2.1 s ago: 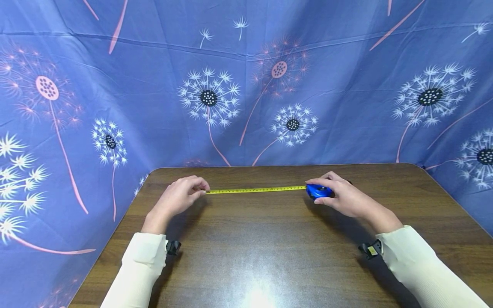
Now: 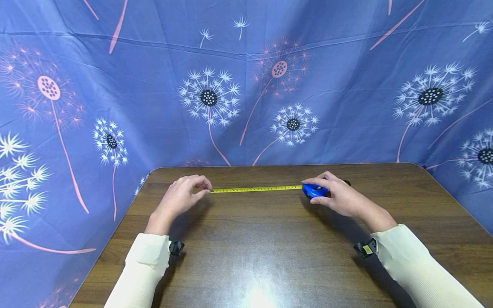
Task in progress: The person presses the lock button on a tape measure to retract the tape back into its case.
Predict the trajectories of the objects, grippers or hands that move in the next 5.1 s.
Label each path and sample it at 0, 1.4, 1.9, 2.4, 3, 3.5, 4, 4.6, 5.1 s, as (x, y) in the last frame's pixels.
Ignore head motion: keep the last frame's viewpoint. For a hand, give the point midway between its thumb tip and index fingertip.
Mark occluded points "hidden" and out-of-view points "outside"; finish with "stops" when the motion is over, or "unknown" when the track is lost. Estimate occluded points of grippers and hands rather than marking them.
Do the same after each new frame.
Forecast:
blue tape measure: (315, 191) (311, 191) (310, 191) (308, 191) (306, 191) (304, 191) stops
left hand: (213, 191) (220, 192) (222, 191) (223, 191) (226, 191) (228, 191) (230, 191) (234, 190) (236, 191)
right hand: (313, 192) (308, 192) (307, 192) (305, 192) (303, 192) (301, 192) stops

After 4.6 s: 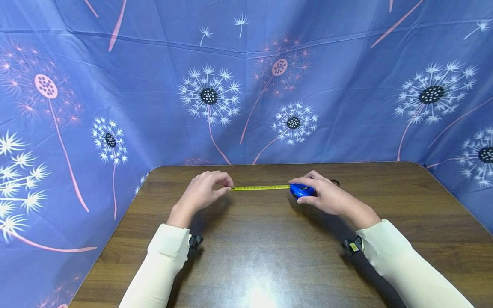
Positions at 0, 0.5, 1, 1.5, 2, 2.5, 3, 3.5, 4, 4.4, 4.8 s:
blue tape measure: (303, 191) (302, 190) (300, 190) (297, 190) (296, 191) (293, 191) (291, 192) (289, 192) (287, 192) stops
left hand: (234, 189) (237, 190) (237, 190) (240, 190) (242, 189) (244, 190) (245, 191) (247, 191) (249, 190) (251, 191) (253, 191)
right hand: (299, 191) (298, 191) (297, 192) (296, 192) (294, 192) (290, 193) (288, 193) (286, 194) (285, 194) stops

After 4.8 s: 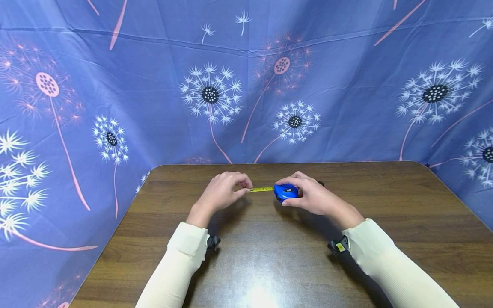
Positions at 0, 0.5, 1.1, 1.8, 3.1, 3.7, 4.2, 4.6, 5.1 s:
blue tape measure: (287, 192) (285, 192) (282, 192) (280, 193) stops
left hand: (254, 190) (256, 190) (258, 190) (261, 190) (263, 191) stops
right hand: (283, 194) (282, 194) (280, 195) (277, 195) (275, 196) stops

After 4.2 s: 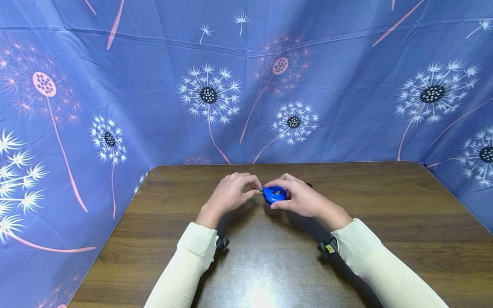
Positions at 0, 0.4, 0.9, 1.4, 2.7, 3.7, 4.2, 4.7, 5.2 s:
blue tape measure: (275, 195) (275, 195) (275, 195) (277, 194) (278, 196) (307, 197) (332, 200) (349, 202) (353, 202)
right hand: (272, 197) (272, 197) (272, 198) (273, 197) (275, 198) (305, 198) (331, 201) (348, 201) (353, 204)

